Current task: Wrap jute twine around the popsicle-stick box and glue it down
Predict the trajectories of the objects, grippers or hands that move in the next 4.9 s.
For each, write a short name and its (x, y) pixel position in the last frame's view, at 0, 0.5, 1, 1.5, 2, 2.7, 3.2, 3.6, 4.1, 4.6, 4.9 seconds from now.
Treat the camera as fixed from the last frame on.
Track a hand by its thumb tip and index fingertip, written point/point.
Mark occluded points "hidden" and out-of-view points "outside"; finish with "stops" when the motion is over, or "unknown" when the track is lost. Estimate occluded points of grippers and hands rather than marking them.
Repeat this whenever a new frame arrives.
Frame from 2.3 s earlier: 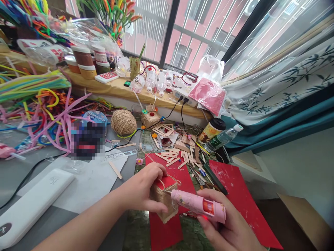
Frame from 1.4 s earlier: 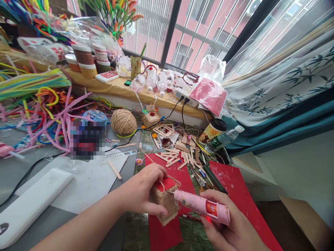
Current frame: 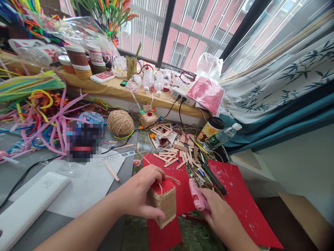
popsicle-stick box: (163, 203) (166, 205) (164, 203) (161, 201) (158, 201) (155, 199) stops
pink hot glue gun: (198, 196) (197, 213) stops
strand of jute twine: (170, 179) (167, 187) (168, 176) (173, 179) (171, 177) (169, 180) (169, 180) (169, 180) (169, 180) (170, 181) (171, 178)
left hand: (165, 223)/(160, 187) (162, 228)/(167, 177) (163, 217)/(164, 183) (161, 203)/(170, 186) (160, 193)/(166, 185) (158, 186)/(162, 187) (159, 184)/(162, 187) (160, 183)/(164, 186) (158, 178)/(162, 186) (157, 178)/(162, 185) (161, 186)/(163, 186)
right hand: (203, 203)/(197, 192) (189, 197)/(171, 192) (181, 192)/(177, 194) (182, 192)/(177, 196) (178, 196)/(173, 198) (173, 194)/(170, 196) (174, 194)/(172, 200) (174, 198)/(163, 190) (174, 200)/(163, 188) (177, 199)/(169, 197) (178, 196)/(177, 199)

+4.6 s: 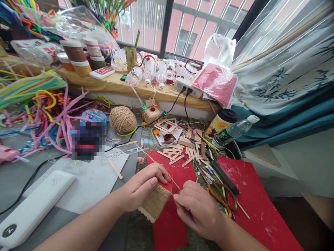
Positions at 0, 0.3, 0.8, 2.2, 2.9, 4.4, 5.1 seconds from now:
popsicle-stick box: (156, 201) (157, 202) (160, 203) (159, 205) (162, 206) (159, 200) (157, 200)
orange-handled scissors: (219, 192) (219, 192) (219, 192) (219, 192) (219, 192) (229, 229) (209, 224)
left hand: (158, 180)/(164, 187) (162, 190)/(165, 188) (162, 188)/(170, 191) (163, 192)/(172, 196) (160, 195)/(174, 199) (159, 181)/(157, 184) (159, 177)/(164, 177)
right hand: (180, 203)/(171, 200) (182, 199)/(180, 203) (183, 204)/(175, 195) (178, 195)/(174, 199) (178, 187)/(175, 188) (218, 237)/(214, 219) outside/(206, 219)

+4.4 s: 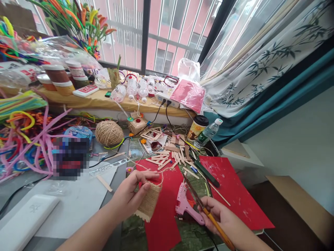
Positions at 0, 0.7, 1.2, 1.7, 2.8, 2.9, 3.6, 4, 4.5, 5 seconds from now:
popsicle-stick box: (148, 200) (147, 201) (146, 203) (146, 204) (146, 205) (146, 205) (153, 209) (153, 211) (153, 212) (158, 206)
orange-handled scissors: (208, 213) (192, 212) (188, 208) (186, 207) (185, 202) (185, 202) (198, 181) (204, 183) stops
left hand: (147, 183)/(145, 187) (147, 180)/(152, 180) (146, 181)/(152, 181) (148, 183)/(153, 182) (148, 185)/(154, 184) (148, 184)/(154, 184) (152, 196)/(155, 191) (156, 203)/(155, 199) (155, 202)/(153, 201) (135, 164)/(130, 170)
right hand: (200, 221)/(198, 210) (197, 239)/(190, 210) (187, 221)/(186, 199) (184, 223)/(183, 202) (183, 215)/(187, 201) (184, 213)/(188, 201) (200, 184)/(200, 186) (162, 201)/(160, 200) (162, 203)/(158, 201) (171, 200)/(168, 200)

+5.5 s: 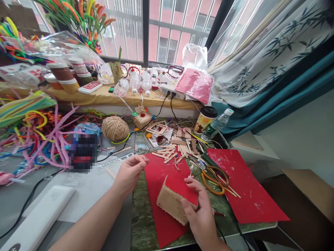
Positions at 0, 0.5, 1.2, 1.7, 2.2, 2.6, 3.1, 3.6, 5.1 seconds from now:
popsicle-stick box: (174, 201) (173, 199) (163, 190) (164, 185) (163, 184) (163, 180) (161, 185) (160, 185) (157, 188)
pink hot glue gun: (188, 197) (188, 197) (188, 197) (188, 197) (188, 197) (188, 197) (188, 197) (193, 194) (170, 196)
left hand: (145, 162)/(142, 163) (148, 162)/(147, 176) (162, 174)/(162, 167) (158, 168)/(160, 164) (152, 166)/(158, 162) (161, 176)/(159, 165) (160, 173)/(159, 171) (153, 174)/(156, 174) (151, 174)/(152, 176)
right hand: (185, 197)/(189, 187) (184, 186)/(186, 183) (171, 178)/(168, 177) (179, 172)/(172, 166) (179, 177)/(171, 168) (167, 175)/(169, 170) (172, 168)/(170, 163) (199, 205)/(193, 191) (176, 199)/(173, 195)

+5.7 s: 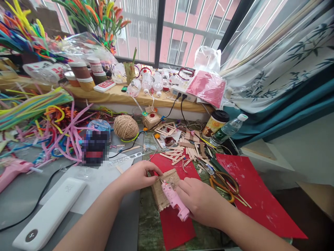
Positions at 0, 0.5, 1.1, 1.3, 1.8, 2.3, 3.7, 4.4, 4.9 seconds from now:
pink hot glue gun: (175, 200) (173, 201) (174, 200) (176, 200) (178, 198) (182, 195) (203, 189) (203, 199) (204, 196)
left hand: (156, 177)/(162, 177) (156, 178)/(158, 176) (156, 178)/(158, 176) (156, 178)/(158, 177) (156, 179)/(159, 177) (157, 178)/(159, 177) (156, 179)/(158, 178) (162, 178)/(162, 176) (164, 172)/(162, 175)
right hand: (183, 201)/(181, 198) (181, 203)/(181, 199) (181, 203)/(182, 198) (182, 204)/(183, 198) (183, 203)/(185, 197) (184, 200)/(190, 196) (207, 193)/(206, 192) (223, 213)/(208, 191) (167, 197)/(167, 174)

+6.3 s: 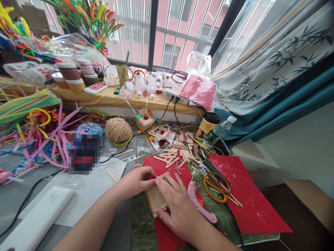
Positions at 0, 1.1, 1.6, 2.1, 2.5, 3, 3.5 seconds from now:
popsicle-stick box: (157, 195) (159, 196) (163, 194) (163, 194) (165, 198) (169, 204) (171, 207)
left hand: (158, 181)/(155, 181) (153, 188)/(159, 180) (153, 177)/(153, 173) (142, 157)/(141, 166) (169, 201)/(165, 178) (141, 181)/(138, 177) (165, 223)/(149, 186)
right hand: (157, 209)/(155, 181) (159, 204)/(152, 184) (186, 186)/(185, 182) (187, 191)/(182, 180) (171, 182)/(170, 172) (193, 181)/(190, 184) (187, 219)/(190, 194)

